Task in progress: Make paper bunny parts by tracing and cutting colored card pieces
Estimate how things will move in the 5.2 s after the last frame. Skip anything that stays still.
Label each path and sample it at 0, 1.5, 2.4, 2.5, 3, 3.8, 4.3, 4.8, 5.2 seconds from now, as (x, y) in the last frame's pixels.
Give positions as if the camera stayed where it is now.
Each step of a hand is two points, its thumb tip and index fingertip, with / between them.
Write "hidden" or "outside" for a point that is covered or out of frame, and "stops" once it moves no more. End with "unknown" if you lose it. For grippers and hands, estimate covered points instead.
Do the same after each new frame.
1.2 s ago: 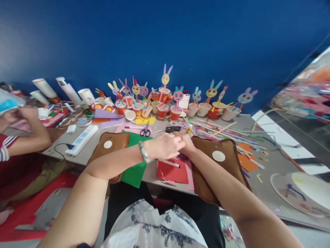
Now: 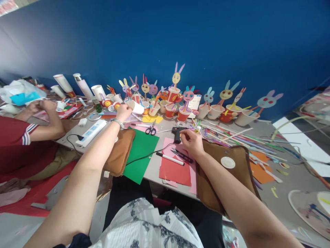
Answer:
white paper cup: (136, 107) (168, 129) (171, 128) (171, 128) (170, 129) (168, 132) (168, 128) (155, 119) (138, 113)
left hand: (131, 110)/(133, 112) (165, 129)/(163, 130) (171, 137)/(173, 137) (170, 135)/(173, 133) (170, 132)/(167, 136) (168, 125)/(169, 132) (166, 127)/(162, 128) (157, 122)/(155, 117) (140, 117)/(142, 113)
right hand: (182, 134)/(179, 133) (172, 140)/(176, 130) (173, 140)/(177, 126) (174, 140)/(177, 127) (174, 139)/(179, 127) (173, 141)/(177, 131) (174, 140)/(176, 129) (174, 138)/(174, 138) (175, 139)/(174, 140)

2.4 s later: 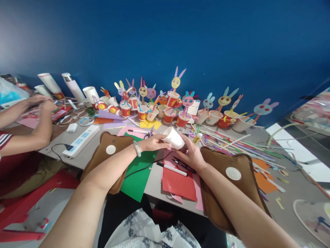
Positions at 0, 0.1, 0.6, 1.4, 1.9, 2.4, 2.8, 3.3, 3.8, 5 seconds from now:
white paper cup: (174, 138) (174, 138) (172, 138) (171, 142) (170, 138) (156, 128) (136, 120) (156, 129) (161, 130) (148, 124)
left hand: (173, 147)/(174, 146) (172, 145)/(175, 141) (172, 141)/(168, 144) (169, 134)/(170, 141) (168, 136)/(162, 136) (156, 129)/(154, 124) (138, 123)/(140, 118) (155, 127)/(153, 121) (160, 126)/(156, 122) (155, 120)/(149, 117)
right hand: (174, 149)/(178, 134) (175, 148)/(178, 134) (175, 148)/(180, 135) (174, 150)/(177, 138) (175, 149)/(177, 137) (175, 147)/(175, 146) (176, 147)/(175, 148) (176, 147)/(175, 148) (179, 143)/(178, 142) (173, 129)/(180, 127)

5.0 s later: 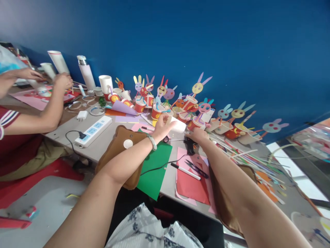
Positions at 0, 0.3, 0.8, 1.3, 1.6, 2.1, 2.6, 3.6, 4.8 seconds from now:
white paper cup: (177, 125) (175, 122) (178, 126) (180, 128) (180, 130) (183, 133) (184, 132) (179, 129) (188, 142)
small tape roll: hidden (192, 127) (189, 130) (193, 132) (194, 135) (198, 132) (198, 130) (190, 131) hidden
left hand: (176, 121)/(169, 118) (171, 116)/(167, 117) (175, 121)/(177, 117) (178, 123)/(181, 116) (179, 125)/(183, 121) (182, 125)/(185, 128) (184, 125)/(186, 129) (177, 121)/(177, 120) (194, 149)/(191, 131)
right hand: (185, 133)/(191, 132) (191, 126)/(192, 123) (187, 135)/(193, 125) (187, 138)/(196, 126) (188, 139)/(197, 127) (190, 136)/(199, 122) (193, 135)/(198, 122) (186, 133)/(192, 128) (185, 156)/(189, 143)

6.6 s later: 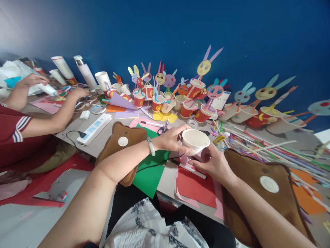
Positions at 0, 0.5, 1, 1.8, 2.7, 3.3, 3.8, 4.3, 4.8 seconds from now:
white paper cup: (195, 142) (200, 151) (209, 154) (218, 163) (223, 185) (133, 107) (134, 114) (137, 118) (137, 118)
white marker with black cap: (190, 169) (190, 169) (190, 169) (190, 169) (190, 169) (190, 169) (190, 169) (184, 170) (204, 139)
brown hot water bag: (120, 149) (120, 149) (113, 151) (100, 155) (125, 195) stops
left hand: (195, 155)/(195, 135) (188, 160)/(192, 142) unknown
right hand: (187, 158)/(194, 146) (189, 156)/(194, 143) (189, 153)/(196, 141) (190, 153)/(194, 139) (186, 162)/(187, 145) (195, 149)/(194, 143) (194, 150)/(194, 150) (194, 174)/(196, 174) (202, 146)/(208, 149)

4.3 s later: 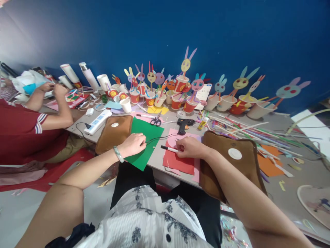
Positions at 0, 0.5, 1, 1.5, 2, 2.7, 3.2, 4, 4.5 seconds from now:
black hot glue gun: (185, 124) (185, 124) (183, 124) (145, 105) (122, 116) stops
white marker with black cap: (171, 149) (187, 123) (186, 121) (189, 118) (184, 129) stops
green card sheet: (145, 143) (145, 143) (145, 143) (145, 143) (145, 143) (145, 138) (144, 129) (142, 128) (156, 143)
left hand: (144, 141)/(141, 145) (150, 137)/(146, 134) (181, 131)/(180, 123) (144, 110)/(144, 101) (119, 118)/(118, 110) (138, 162)/(145, 153) (131, 133)/(127, 145) (130, 139)/(137, 140) (171, 168)/(175, 158)
right hand: (179, 152)/(180, 152) (186, 129)/(190, 131) (186, 128)/(190, 130) (188, 126)/(190, 127) (187, 135)/(189, 135) (180, 146)/(183, 144) (181, 141)/(183, 142) (174, 146)/(180, 143) (180, 130)/(182, 133)

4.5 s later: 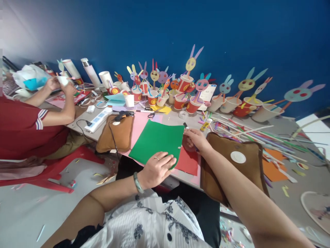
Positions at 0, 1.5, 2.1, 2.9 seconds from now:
green card sheet: (158, 143) (164, 156) stops
dark pens: (193, 143) (190, 137) stops
left hand: (173, 169)/(177, 160) (183, 159)/(187, 160) (184, 155)/(183, 151) (177, 167)/(176, 163)
right hand: (183, 131)/(185, 134) (183, 138)/(183, 128) (182, 139)/(185, 128) (192, 135)/(190, 127)

